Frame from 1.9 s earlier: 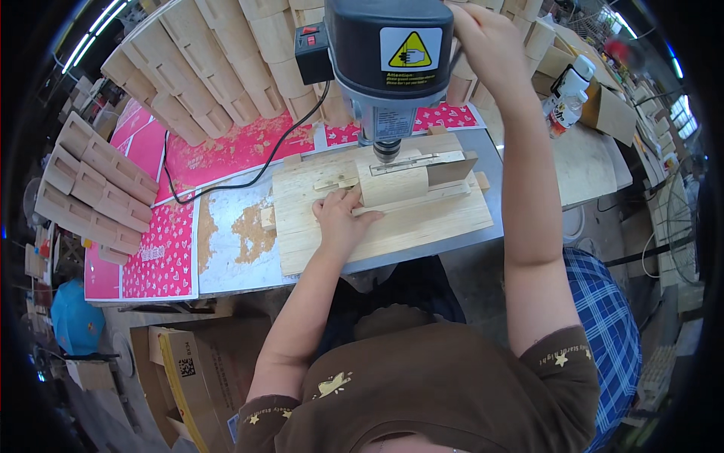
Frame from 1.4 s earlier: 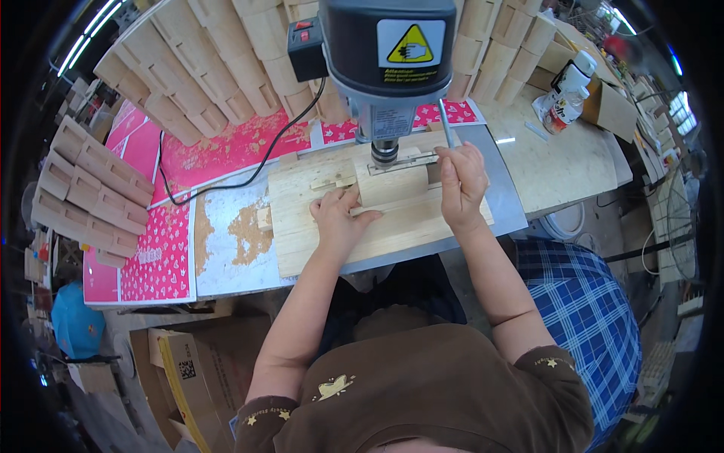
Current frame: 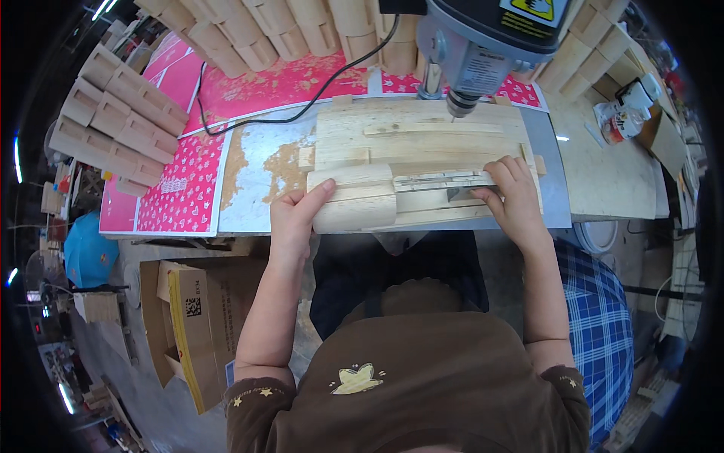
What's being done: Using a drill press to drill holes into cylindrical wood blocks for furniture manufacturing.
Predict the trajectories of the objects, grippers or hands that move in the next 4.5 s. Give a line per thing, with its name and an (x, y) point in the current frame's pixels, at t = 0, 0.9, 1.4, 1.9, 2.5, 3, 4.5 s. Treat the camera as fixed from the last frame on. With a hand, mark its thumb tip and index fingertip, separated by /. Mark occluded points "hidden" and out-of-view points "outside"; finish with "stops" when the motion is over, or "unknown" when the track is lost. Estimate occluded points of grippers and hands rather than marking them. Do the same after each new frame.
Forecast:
slotted cylindrical wood block: (352, 198) (451, 160) (430, 145) (426, 150) (412, 150) (452, 147) (430, 147)
wooden holding jig with guide bar: (441, 198) (496, 168) (478, 145) (480, 153) (465, 148) (505, 148) (477, 149)
drill press feed lever with red knob: hidden hidden hidden (563, 41) (511, 97) (544, 52) (489, 15)
left hand: (328, 183)/(328, 203) (439, 185)/(420, 159) (406, 182)/(397, 147) (404, 181)/(398, 161) (395, 181)/(379, 168) (428, 178)/(415, 162) (416, 171)/(401, 155)
right hand: (479, 193)/(489, 172) (504, 171)/(508, 147) (492, 144)/(492, 114) (565, 5)/(558, 13) (528, 122)/(530, 109) (575, 13)/(558, 23) (480, 152)/(488, 136)

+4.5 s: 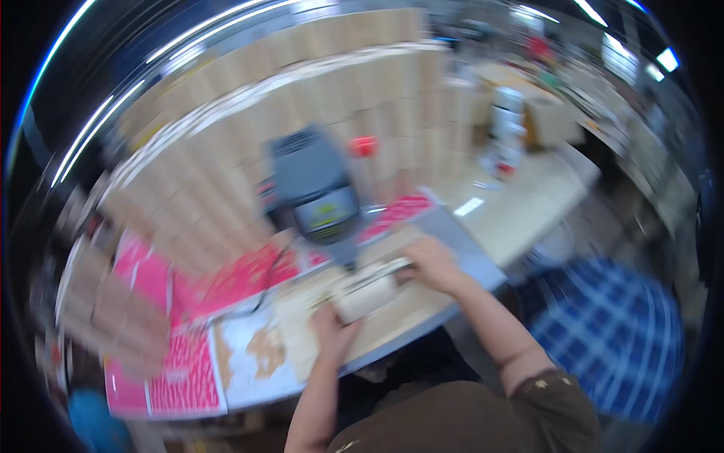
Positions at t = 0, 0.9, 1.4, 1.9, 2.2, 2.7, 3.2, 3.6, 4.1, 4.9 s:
slotted cylindrical wood block: (364, 294) (325, 342) (361, 326) (360, 293) (355, 298) (360, 299) (355, 300) (372, 291) stops
wooden holding jig with guide bar: (399, 277) (395, 314) (405, 308) (404, 272) (395, 279) (405, 277) (400, 279) (415, 268) stops
drill press feed lever with red knob: (363, 164) (363, 164) hidden hidden hidden (421, 147) (420, 226) (422, 224) (425, 222) hidden
left hand: (361, 317)/(345, 311) (302, 332)/(308, 347) (339, 325)/(345, 334) (372, 329)/(344, 303) (358, 329)/(343, 309) (359, 327)/(345, 306) (356, 329)/(344, 313) (373, 320)/(358, 303) (374, 319)/(360, 302) (376, 314)/(362, 300)
right hand: (403, 279)/(403, 263) (420, 295)/(420, 278) (418, 304)/(416, 286) (411, 272)/(407, 251) (401, 271)/(399, 249) (390, 138)/(389, 146) (410, 261)/(409, 259) (350, 130)/(360, 135) (407, 261)/(405, 259) (421, 252)/(417, 236)

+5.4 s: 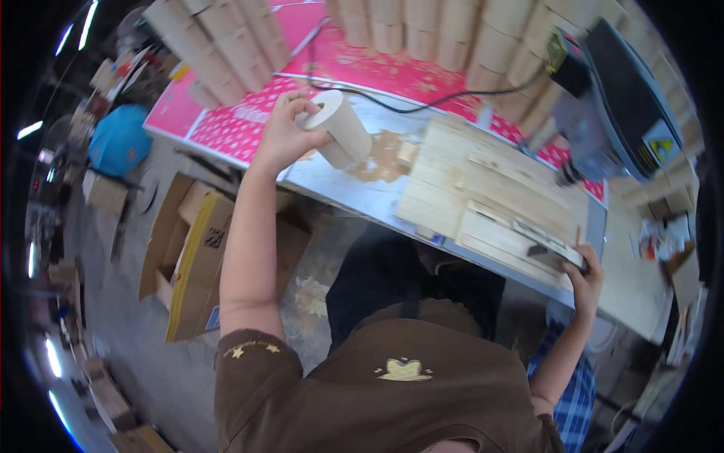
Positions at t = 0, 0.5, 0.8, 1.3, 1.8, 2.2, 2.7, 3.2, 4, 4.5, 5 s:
slotted cylindrical wood block: (338, 128) (296, 127) (212, 107) (173, 91) (178, 85) (180, 78) stops
slotted cylindrical wood block: (348, 0) (348, 0) (348, 0) (348, 0) (348, 0) (348, 0) outside (349, 66) (489, 233) (521, 213) (509, 191)
wooden holding jig with guide bar: (524, 241) (524, 239) (531, 249) (543, 265) (534, 262) (528, 258) (518, 257) (513, 245) (521, 248) (544, 236) (546, 214)
left hand: (326, 139)/(318, 116) (307, 150)/(278, 135) (230, 119)/(209, 123) (187, 92)/(172, 104) (192, 90)/(175, 96) (286, 41)/(259, 29) (360, 9)/(331, 3) (325, 59)/(323, 48) (487, 189)/(486, 192) (490, 238)/(486, 205) (479, 216)/(485, 181)
right hand: (564, 267)/(572, 253) (558, 268)/(568, 251) (563, 280)/(572, 264) (570, 293)/(576, 279) (563, 292)/(570, 281) (557, 291)/(566, 283) (546, 287)/(556, 277) (546, 281)/(554, 268) (543, 251)/(551, 236) (554, 246)/(567, 236) (555, 218)/(566, 210)

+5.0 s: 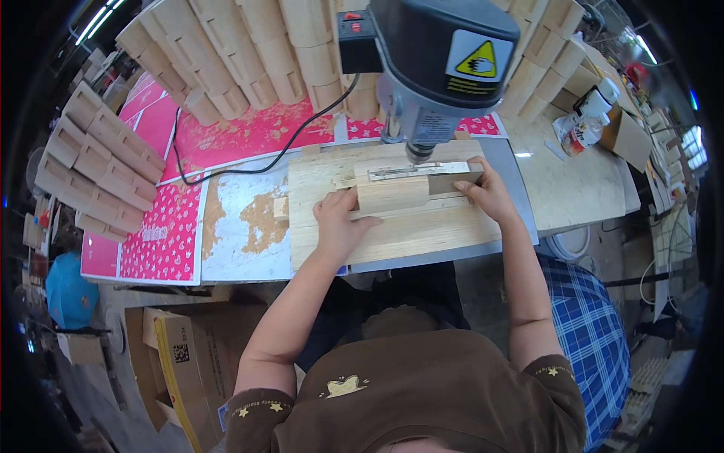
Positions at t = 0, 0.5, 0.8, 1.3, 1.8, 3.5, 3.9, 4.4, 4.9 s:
slotted cylindrical wood block: (391, 187) (391, 187) (391, 186) (393, 188) (416, 183) (311, 251) (365, 244) (404, 180) (388, 185)
wooden holding jig with guide bar: (441, 185) (442, 185) (442, 185) (443, 186) (464, 183) (410, 247) (421, 241) (449, 180) (439, 183)
drill press feed lever with red knob: hidden hidden (513, 71) (485, 144) hidden hidden hidden hidden (508, 34)
left hand: (377, 224)/(365, 190) (373, 224)/(365, 199) (375, 223)/(367, 201) (376, 224)/(369, 199) (395, 220)/(388, 198) (286, 237)/(288, 253) (344, 233)/(341, 251) (388, 226)/(369, 190) (372, 222)/(365, 200)
right hand: (454, 181)/(462, 168) (515, 53)/(505, 48) (510, 33)/(504, 40) (477, 172)/(473, 166) (489, 13)/(490, 34) (468, 238)/(468, 219) (462, 236)/(461, 218) (463, 181)/(464, 160) (514, 71)/(513, 53)

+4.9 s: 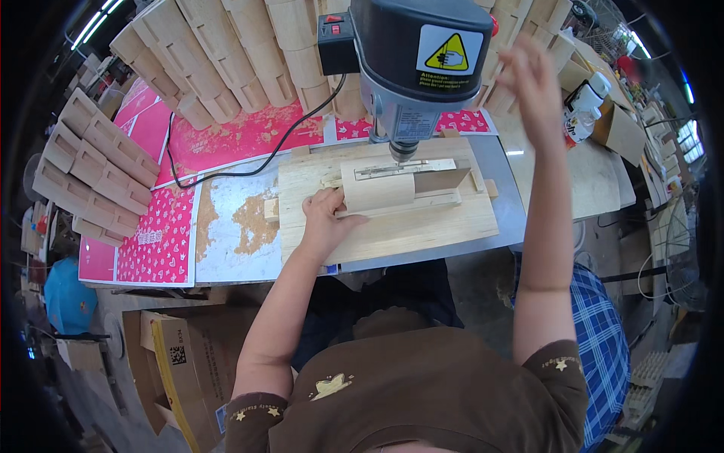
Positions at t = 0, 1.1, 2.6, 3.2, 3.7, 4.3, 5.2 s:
slotted cylindrical wood block: (378, 185) (406, 177) (384, 193) (312, 257) (397, 203) (378, 183) (379, 186)
wooden holding jig with guide bar: (429, 181) (453, 179) (436, 192) (400, 244) (446, 200) (431, 180) (428, 182)
drill press feed lever with red knob: (492, 31) (489, 18) hidden hidden hidden hidden (469, 133)
left hand: (362, 221)/(356, 200) (385, 218)/(377, 191) (366, 222)/(359, 203) (297, 247)/(295, 262) (382, 241)/(363, 207) (364, 223)/(354, 192) (360, 220)/(351, 202)
right hand: (499, 66)/(498, 49) (471, 3)/(467, 19) (461, 191)/(465, 172) (444, 232)/(445, 212) (457, 204)/(460, 182) (481, 107)/(486, 76) (468, 154)/(468, 155)

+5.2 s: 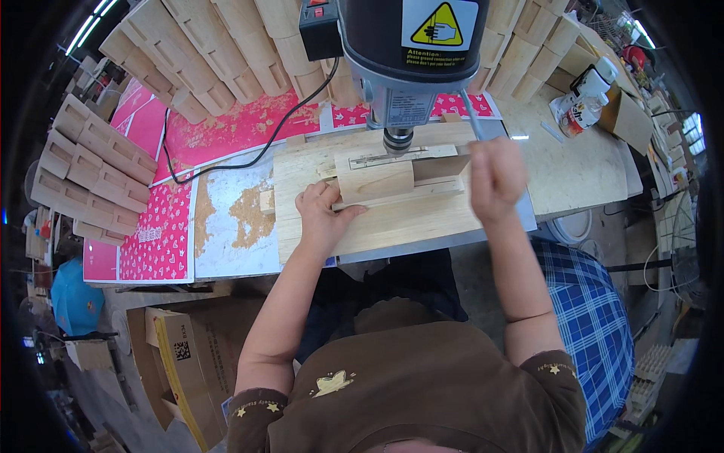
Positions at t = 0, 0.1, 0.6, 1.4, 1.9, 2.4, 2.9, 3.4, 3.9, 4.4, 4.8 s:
slotted cylindrical wood block: (376, 174) (373, 175) (396, 169) (405, 170) (271, 232) (167, 253) (87, 259) (62, 219) stops
slotted cylindrical wood block: (190, 106) (190, 106) (190, 106) (190, 106) (190, 106) (190, 106) (190, 106) (190, 106) (190, 106) (188, 101) (167, 142)
wooden holding jig with guide bar: (429, 169) (427, 168) (448, 164) (458, 166) (417, 210) (418, 207) (431, 209) (443, 210) (435, 215) (427, 225) (423, 225)
drill press feed lever with red knob: (472, 117) (482, 89) (472, 101) (497, 36) hidden hidden hidden hidden hidden hidden hidden
left hand: (359, 209)/(348, 191) (361, 209)/(350, 189) (385, 205)/(374, 184) (395, 204)/(381, 183) (284, 234)/(274, 205) (192, 238)/(163, 234) (116, 252)/(104, 259) (73, 213)/(69, 225) (124, 186)/(111, 184) (200, 101)/(180, 112) (162, 139)/(153, 129)
right hand: (471, 139)/(470, 141) (497, 79)/(495, 86) (495, 112)/(493, 124) outside (470, 203)/(469, 185) (476, 203)/(477, 186) (485, 208)/(484, 189) (490, 219)/(497, 202) (486, 227)/(494, 215) (479, 237)/(485, 223) (481, 236)/(482, 219)

